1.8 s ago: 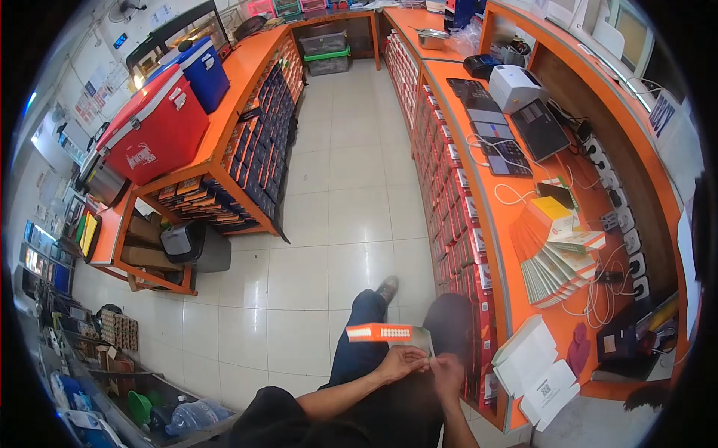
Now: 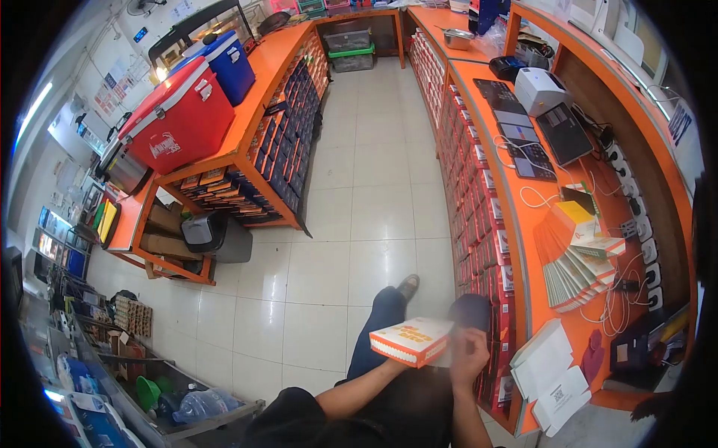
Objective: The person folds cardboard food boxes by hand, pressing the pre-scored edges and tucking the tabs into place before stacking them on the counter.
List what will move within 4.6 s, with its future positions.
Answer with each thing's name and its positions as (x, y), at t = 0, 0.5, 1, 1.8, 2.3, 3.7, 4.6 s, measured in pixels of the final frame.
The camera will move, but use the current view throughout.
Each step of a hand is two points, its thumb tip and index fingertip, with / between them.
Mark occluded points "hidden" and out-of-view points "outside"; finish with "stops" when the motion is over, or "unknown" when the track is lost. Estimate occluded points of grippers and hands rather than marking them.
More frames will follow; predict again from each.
orange and white cardboard food box: (415, 339) (412, 345) (408, 338) (432, 324) (450, 329) (426, 377) (423, 370)
left hand: (409, 324)/(434, 321) (440, 349)/(443, 337) (415, 342)/(423, 330) (443, 351)/(447, 328) (428, 325)/(424, 306) (435, 325)/(434, 334) (408, 369)/(409, 365)
right hand: (461, 333)/(461, 334) (453, 336)/(454, 338) (450, 347)/(451, 344) (470, 333)/(475, 335) (476, 336)/(488, 325) (464, 333)/(460, 347) (452, 380)/(448, 384)

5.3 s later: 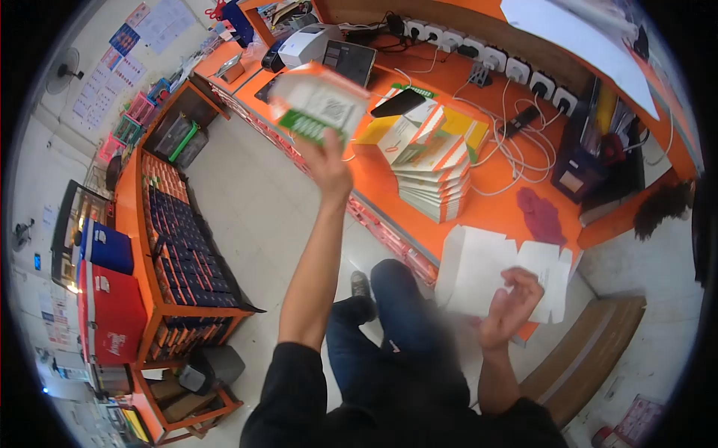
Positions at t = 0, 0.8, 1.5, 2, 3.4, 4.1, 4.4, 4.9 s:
orange and white cardboard food box: (319, 106) (448, 175) (441, 141) stops
orange and white cardboard food box: (501, 272) (502, 278) (502, 278) (502, 278) (317, 346) (326, 344) (326, 342) (321, 348)
left hand: (329, 131)/(322, 118) (420, 193)/(449, 168) (475, 305)/(485, 283) (483, 308)/(484, 282) (335, 345)/(325, 341) (339, 348)/(334, 335) (335, 349)/(332, 340) (330, 346)/(326, 339)
right hand: (497, 291)/(518, 275) (529, 297)/(540, 292) (543, 297)/(565, 288) (551, 302)/(561, 295) (333, 345)/(329, 338) (333, 343)/(334, 341) (331, 345)/(333, 342) (329, 348)/(331, 345)

